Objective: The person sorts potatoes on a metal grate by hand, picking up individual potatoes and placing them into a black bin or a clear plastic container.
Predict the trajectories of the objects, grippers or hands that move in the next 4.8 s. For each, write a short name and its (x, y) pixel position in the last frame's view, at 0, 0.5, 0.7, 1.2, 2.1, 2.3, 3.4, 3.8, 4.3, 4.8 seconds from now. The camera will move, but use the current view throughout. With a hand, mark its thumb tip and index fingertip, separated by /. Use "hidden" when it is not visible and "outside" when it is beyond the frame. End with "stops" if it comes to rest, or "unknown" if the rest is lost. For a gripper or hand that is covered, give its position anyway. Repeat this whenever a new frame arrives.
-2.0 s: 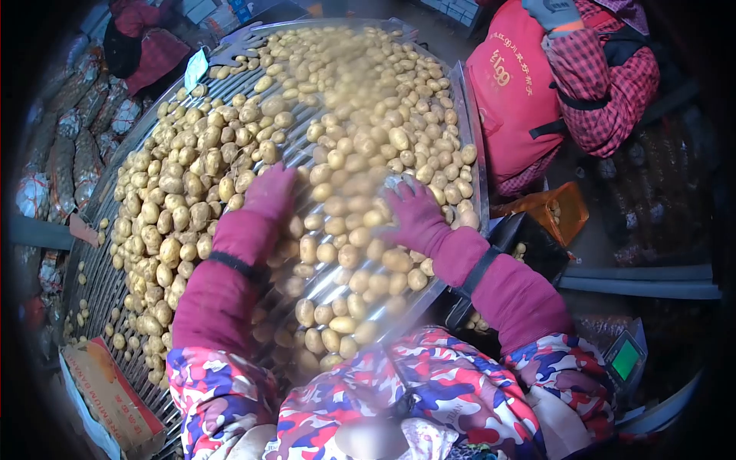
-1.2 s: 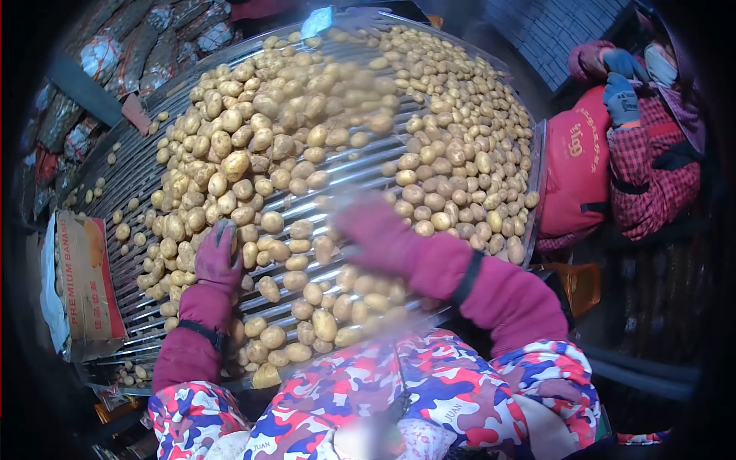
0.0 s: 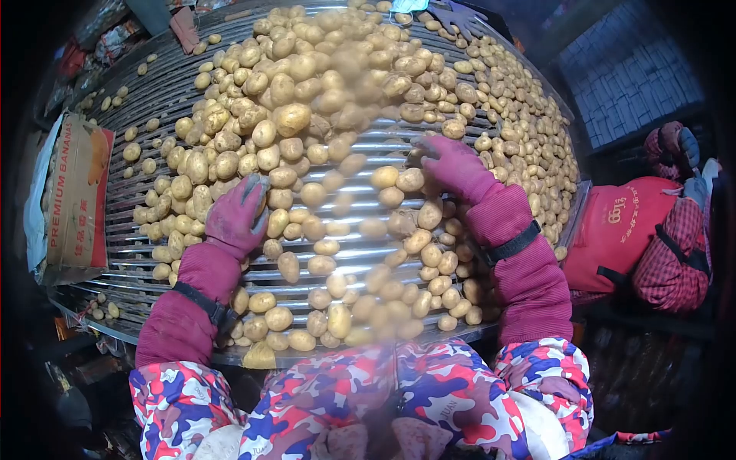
handful of yellow potatoes: (398, 178) (383, 177) (380, 178) (404, 191) (468, 229) (456, 270) (549, 347) (516, 367) hidden hidden
left hand: (264, 213)/(262, 179) (263, 213)/(260, 180) (263, 213)/(260, 181) (263, 213)/(260, 179) (261, 213)/(256, 180) (270, 211)/(266, 178) (430, 303)/(444, 282) (431, 299)/(444, 280) (428, 310)/(447, 288) (437, 293)/(459, 274)
right hand: (424, 165)/(415, 144) (401, 204)/(400, 185) (389, 205)/(394, 186) (372, 187)/(367, 168) (487, 240)/(462, 207) (460, 268)/(444, 244) (571, 356)/(555, 329) (526, 371)/(527, 367) (502, 314)/(521, 304) (462, 307)/(481, 288)

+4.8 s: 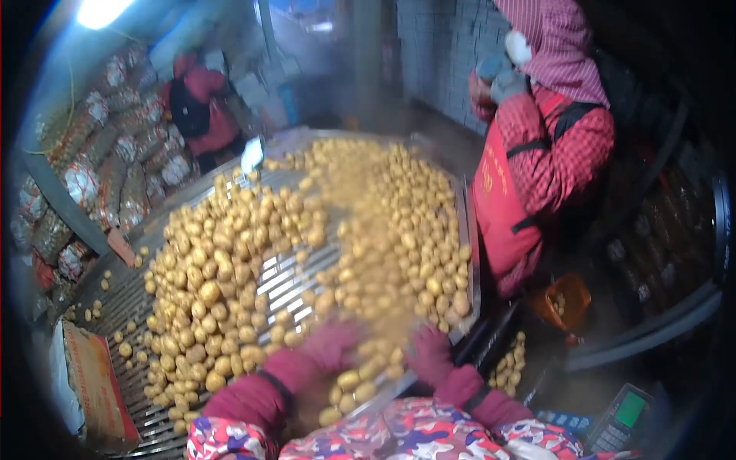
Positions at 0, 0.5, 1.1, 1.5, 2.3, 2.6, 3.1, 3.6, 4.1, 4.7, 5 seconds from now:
handful of yellow potatoes: hidden hidden hidden hidden hidden hidden hidden (311, 341) (328, 370) (476, 346) hidden
left hand: (362, 355)/(370, 332) (272, 320)/(259, 297) (229, 354)/(220, 331) (236, 356)/(224, 336) (234, 356)/(222, 334) (235, 356)/(223, 336) (236, 356)/(223, 336) (319, 353)/(297, 319) (304, 343)/(298, 309) (252, 352)/(252, 324) (238, 352)/(235, 334)
right hand: (403, 353)/(408, 330) (404, 348)/(407, 328) (408, 345)/(405, 329) (311, 295)/(304, 285) (281, 287)/(273, 278) (268, 277)/(264, 265) (276, 306)/(268, 289) (295, 358)/(290, 345) (312, 346)/(301, 360) (473, 348)/(468, 344) (448, 329)/(450, 318)

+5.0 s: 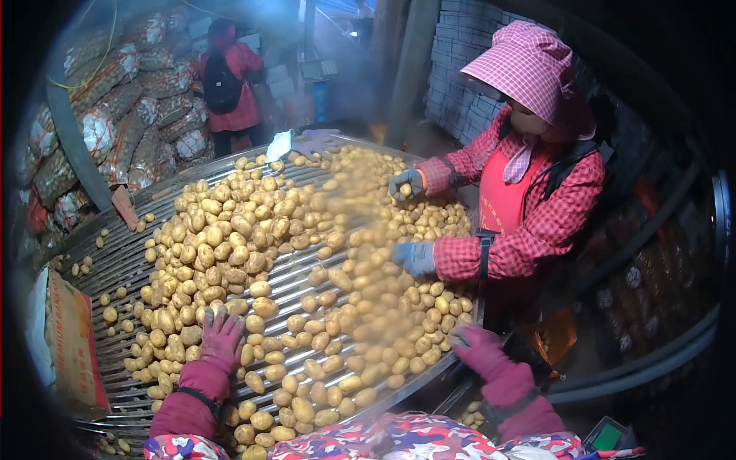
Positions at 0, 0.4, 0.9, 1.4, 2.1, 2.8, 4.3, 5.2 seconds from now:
left hand: (241, 341)/(240, 322) (242, 344)/(239, 320) (243, 343)/(239, 320) (241, 343)/(239, 323) (239, 347)/(241, 326) (240, 347)/(242, 328) (280, 377)/(281, 339) (319, 351)/(331, 328)
right hand: (451, 347)/(454, 337) (331, 357)/(310, 334) (378, 322)/(375, 294) (369, 377)/(378, 347) (372, 378)/(376, 349) (374, 377)/(378, 349) (374, 375)/(381, 350) (378, 371)/(389, 352)

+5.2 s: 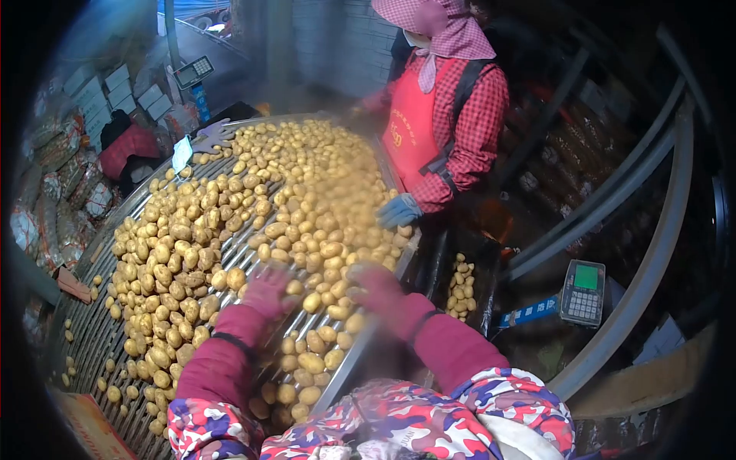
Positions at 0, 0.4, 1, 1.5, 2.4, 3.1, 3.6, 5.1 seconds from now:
left hand: (296, 301)/(295, 276) (222, 341)/(204, 312) (332, 348)/(329, 310) (205, 350)/(192, 325) (199, 364)/(187, 340) (201, 362)/(187, 342) (201, 366)/(187, 343) (199, 357)/(189, 339)
right hand: (352, 294)/(352, 275) (351, 294)/(351, 274) (351, 293)/(351, 273) (351, 293)/(349, 273) (280, 334)/(272, 324) (305, 312)/(291, 291) (389, 286)/(388, 273) (345, 303)/(346, 282)

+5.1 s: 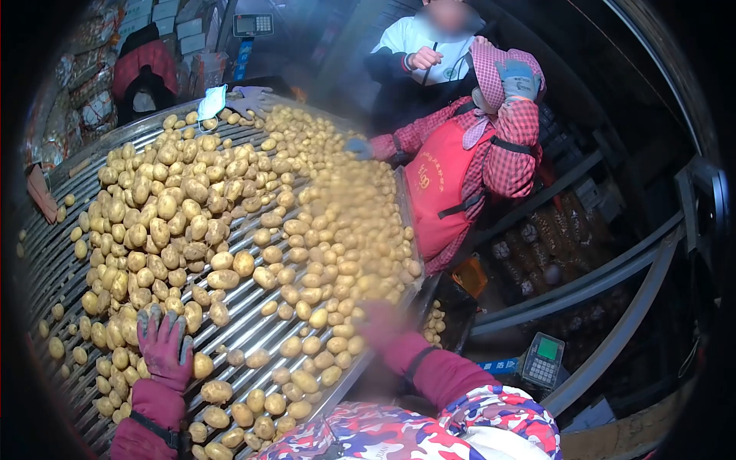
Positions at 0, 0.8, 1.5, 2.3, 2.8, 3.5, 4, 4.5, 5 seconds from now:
handful of yellow potatoes: hidden hidden hidden hidden hidden hidden hidden (269, 289) (230, 285)
left hand: (185, 345)/(178, 321) (187, 346)/(177, 322) (187, 345)/(178, 322) (188, 345)/(178, 322) (201, 340)/(190, 315) (265, 377)/(257, 347) (202, 367)/(188, 344) stops
right hand: (356, 324)/(359, 304) (355, 322)/(359, 304) (354, 322)/(358, 303) (355, 322)/(360, 302) (356, 322)/(361, 303) (357, 325)/(362, 304) (296, 295)/(287, 283) (262, 302)/(256, 285) (228, 267)/(223, 262)

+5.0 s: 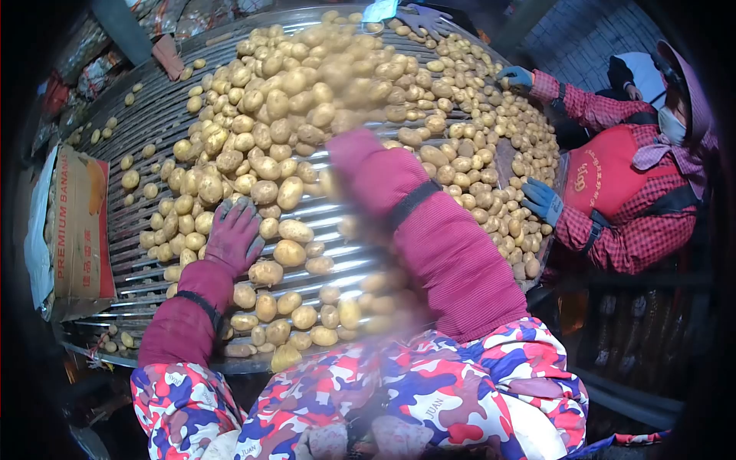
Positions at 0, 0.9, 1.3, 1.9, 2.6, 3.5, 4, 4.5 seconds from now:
handful of yellow potatoes: (331, 182) (511, 288) (557, 353) hidden hidden hidden hidden hidden
handful of yellow potatoes: hidden hidden hidden hidden hidden (394, 148) (476, 217) (542, 284)
right hand: (338, 163)/(335, 156) (526, 287)/(511, 257) (571, 345)/(566, 337) (510, 257)/(516, 240) (460, 178)/(463, 173) (398, 141)/(402, 135) (386, 155)/(381, 145) (540, 288)/(541, 271)

